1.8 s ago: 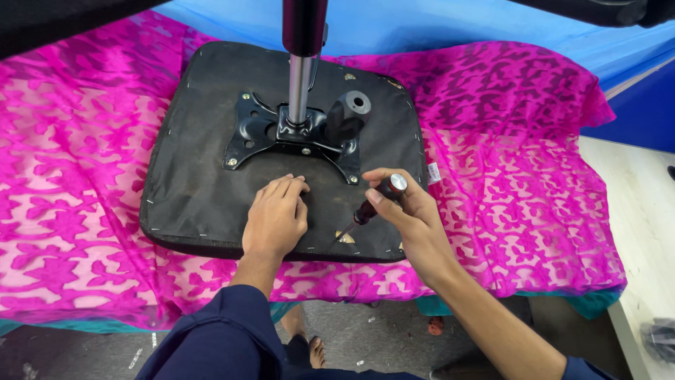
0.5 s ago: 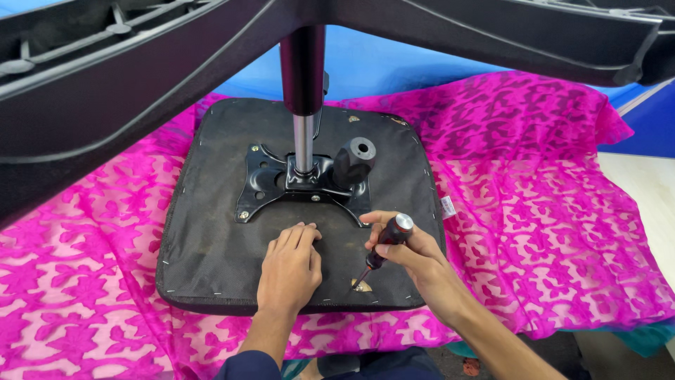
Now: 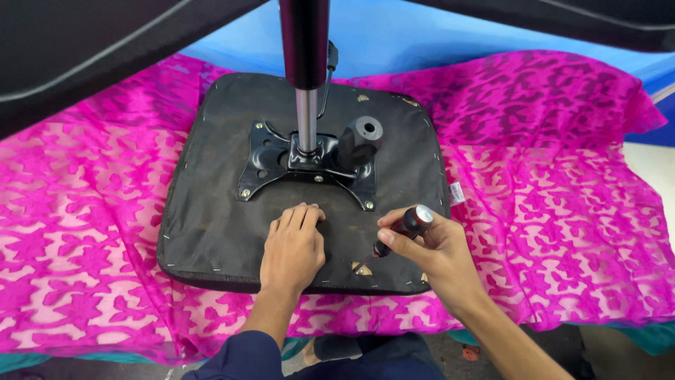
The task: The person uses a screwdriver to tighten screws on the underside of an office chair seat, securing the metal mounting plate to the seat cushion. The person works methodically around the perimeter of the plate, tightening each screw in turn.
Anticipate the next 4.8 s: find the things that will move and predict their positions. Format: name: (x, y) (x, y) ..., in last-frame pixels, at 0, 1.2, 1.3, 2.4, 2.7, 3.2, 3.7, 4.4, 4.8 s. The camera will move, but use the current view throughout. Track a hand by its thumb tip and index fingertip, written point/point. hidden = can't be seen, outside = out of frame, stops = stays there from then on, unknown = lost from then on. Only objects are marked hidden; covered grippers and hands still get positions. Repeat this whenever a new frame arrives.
red and black screwdriver with silver cap: (389, 241) (392, 240) (391, 242) (408, 253) (407, 253) (416, 247) (417, 247) (397, 232) (384, 224)
left hand: (316, 232)/(319, 218) (324, 230)/(326, 216) (324, 228)/(325, 218) (335, 227)/(335, 215) (336, 227)/(337, 215) (358, 256)/(349, 229) (362, 268)/(353, 229) stops
right hand: (386, 237)/(383, 226) (396, 228)/(384, 216) (387, 234)/(382, 224) (413, 244)/(411, 235) (410, 244)/(408, 233) (429, 233)/(426, 226) (431, 230)/(428, 225) (394, 219)/(395, 209) (375, 205)/(378, 197)

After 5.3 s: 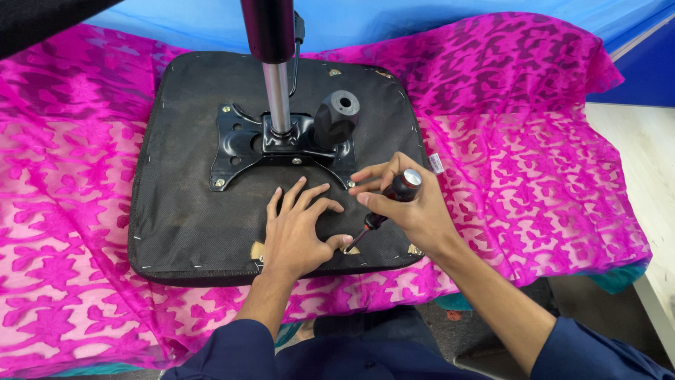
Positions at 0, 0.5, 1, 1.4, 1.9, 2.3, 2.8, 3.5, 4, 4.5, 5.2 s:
red and black screwdriver with silver cap: (380, 214) (374, 214) (375, 223) (384, 193) (370, 205) (363, 201) (372, 211) (371, 210) (364, 202) (353, 197) (359, 204)
left hand: (351, 245)/(340, 209) (352, 244)/(337, 210) (340, 192)/(342, 179) (420, 195)/(382, 154) (385, 170)/(405, 179) (410, 177)/(378, 192) (394, 166)/(409, 184) (423, 204)/(401, 202) (406, 164)/(382, 204) (393, 169)/(385, 184) (404, 185)/(372, 193)
right hand: (364, 194)/(383, 187) (380, 190)/(377, 181) (353, 195)/(379, 190) (359, 231)/(383, 159) (380, 239)/(370, 224) (375, 245)/(368, 236) (375, 244)/(366, 231) (374, 245)/(370, 235) (372, 247)/(371, 233) (369, 244)/(367, 229) (351, 260)/(350, 249)

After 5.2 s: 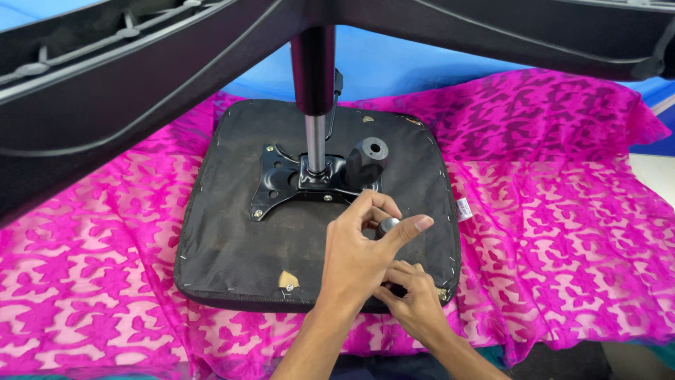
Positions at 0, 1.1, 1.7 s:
red and black screwdriver with silver cap: (384, 236) (393, 253) (393, 250)
left hand: (424, 221)/(395, 227) (447, 252)/(413, 213) (439, 248)/(419, 210)
right hand: (376, 290)/(375, 280) (376, 281)/(381, 267) (374, 285)/(381, 280)

